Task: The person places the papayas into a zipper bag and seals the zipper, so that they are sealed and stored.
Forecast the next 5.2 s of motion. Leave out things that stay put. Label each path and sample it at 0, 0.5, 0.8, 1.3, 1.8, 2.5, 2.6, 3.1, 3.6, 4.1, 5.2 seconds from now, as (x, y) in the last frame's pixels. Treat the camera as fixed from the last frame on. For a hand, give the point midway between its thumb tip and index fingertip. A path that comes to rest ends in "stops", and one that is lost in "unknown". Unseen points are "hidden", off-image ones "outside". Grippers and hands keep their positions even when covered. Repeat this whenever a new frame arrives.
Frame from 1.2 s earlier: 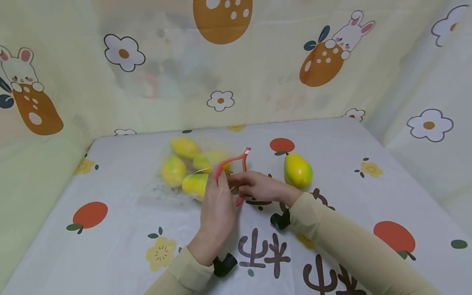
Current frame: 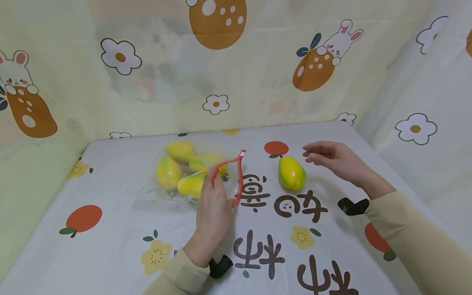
yellow-green papaya: (291, 173) (292, 173) (290, 170) (290, 170) (282, 165) (247, 180) (245, 181) (241, 180) (240, 178) (244, 185) (236, 187)
right hand: (310, 153) (299, 164) (294, 169) (297, 170) (295, 167) (264, 179) (261, 181) (257, 181) (251, 180) (256, 182) (245, 182)

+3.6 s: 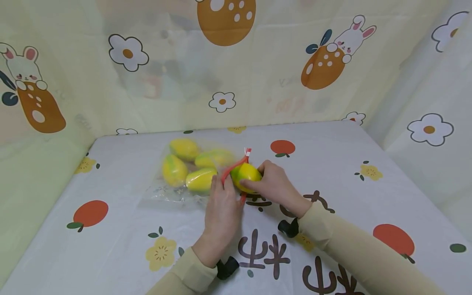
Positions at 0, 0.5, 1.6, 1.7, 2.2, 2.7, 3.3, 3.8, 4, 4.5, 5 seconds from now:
yellow-green papaya: (246, 177) (251, 184) (242, 185) (243, 183) (243, 180) (242, 178) (218, 184) stops
left hand: (244, 185) (242, 185) (244, 188) (245, 187) (243, 186) (244, 187) (244, 185) (242, 186) (241, 186) (241, 194) (244, 203)
right hand: (257, 179) (262, 181) (251, 181) (252, 179) (254, 182) (253, 181) (245, 179) (253, 182) (269, 173) (270, 153) (258, 157)

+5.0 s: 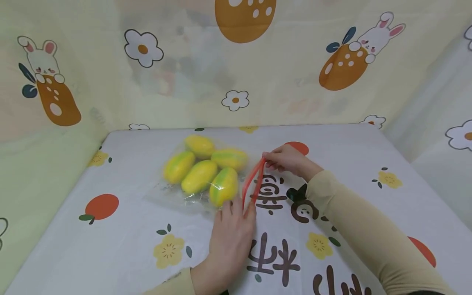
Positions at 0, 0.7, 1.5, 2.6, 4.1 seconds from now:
clear zipper bag with red seal: (206, 175) (213, 177) (225, 185) (227, 180) hidden
left hand: (254, 206) (280, 189) (267, 146) (263, 136) unknown
right hand: (270, 159) (269, 151) (269, 149) (272, 180) unknown

